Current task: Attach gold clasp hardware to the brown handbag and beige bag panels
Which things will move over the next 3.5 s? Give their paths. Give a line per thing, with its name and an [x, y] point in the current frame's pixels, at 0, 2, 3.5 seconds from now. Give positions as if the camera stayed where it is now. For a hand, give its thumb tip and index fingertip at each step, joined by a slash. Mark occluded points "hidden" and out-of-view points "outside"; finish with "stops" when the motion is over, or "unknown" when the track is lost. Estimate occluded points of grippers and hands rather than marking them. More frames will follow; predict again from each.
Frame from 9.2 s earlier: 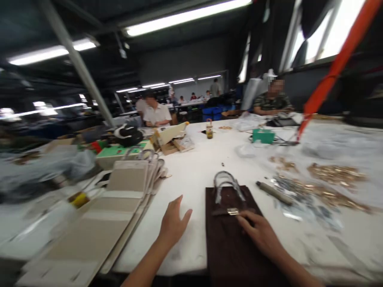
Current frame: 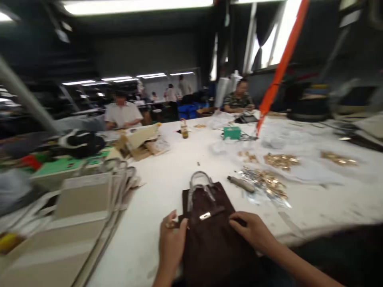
brown handbag panel with clasp straps: [214, 235] [222, 240] [227, 255]
left hand: [186, 221]/[180, 214] [222, 215]/[222, 212] [227, 211]/[222, 213]
right hand: [234, 224]/[232, 225] [221, 217]/[218, 211] [236, 218]/[233, 216]

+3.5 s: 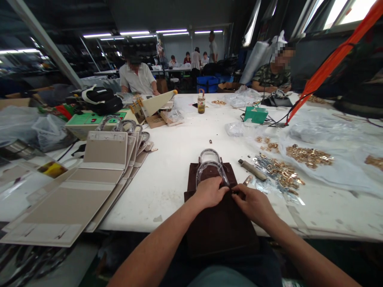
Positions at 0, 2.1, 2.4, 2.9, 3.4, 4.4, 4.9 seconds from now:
brown handbag panel with clasp straps: [219, 222] hidden hidden hidden [227, 209] [227, 220] [225, 224]
small gold clasp fitting: hidden hidden hidden hidden hidden [299, 181] [231, 207]
right hand: [235, 195]/[233, 193] [305, 157]/[304, 155] [291, 154]/[298, 152] [308, 159]/[311, 158] unknown

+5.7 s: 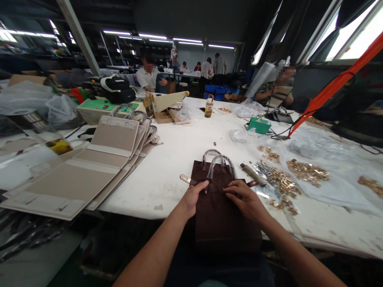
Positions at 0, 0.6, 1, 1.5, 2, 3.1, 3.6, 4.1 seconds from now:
left hand: [210, 183]/[213, 185] [210, 185]/[213, 186] [210, 186]/[212, 187] [209, 187]/[212, 188] [209, 187]/[212, 187] [208, 185]/[211, 188] [207, 185]/[208, 190] [208, 187]/[209, 192]
right hand: [228, 193]/[224, 191] [231, 189]/[225, 188] [230, 191]/[224, 183] [230, 190]/[227, 187] [227, 192]/[222, 191] [229, 191]/[224, 190] [228, 192]/[223, 191] [225, 195]/[222, 194]

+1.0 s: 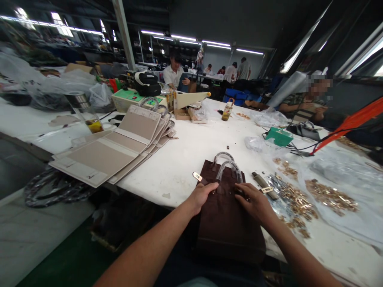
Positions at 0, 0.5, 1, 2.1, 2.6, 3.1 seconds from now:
right hand: [238, 194]/[233, 186] [238, 193]/[235, 190] [235, 194]/[230, 192] [237, 194]/[232, 192] [235, 195]/[230, 193] [232, 197]/[229, 196]

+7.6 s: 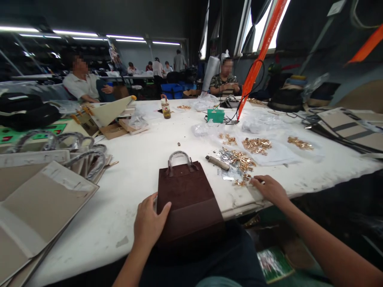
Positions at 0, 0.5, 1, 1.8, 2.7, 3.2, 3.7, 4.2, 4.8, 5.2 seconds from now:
plain brown handbag panel with handle: [189, 203] [189, 206] [193, 215] [196, 210] [196, 211] [196, 212] [197, 213] [198, 211] [200, 206] [199, 205]
small gold clasp fitting: hidden [251, 185] [192, 189] [198, 174] [192, 180] [192, 180] [191, 181] [189, 182] [192, 179] [192, 179]
left hand: [167, 201]/[158, 193] [169, 187]/[158, 179] [177, 185]/[173, 180] [179, 183]/[183, 181] [179, 184]/[182, 182] [179, 185]/[182, 183] [179, 185]/[181, 183] [179, 186]/[181, 183] [177, 182]/[172, 174] [179, 180]/[175, 183]
right hand: [254, 179]/[255, 180] [252, 188]/[253, 181] [189, 190]/[190, 190] [198, 176]/[197, 172] [195, 181]/[193, 181] [194, 182]/[191, 183] [191, 183]/[192, 183] [194, 182]/[192, 187] [232, 169]/[229, 169] [245, 164]/[244, 164]

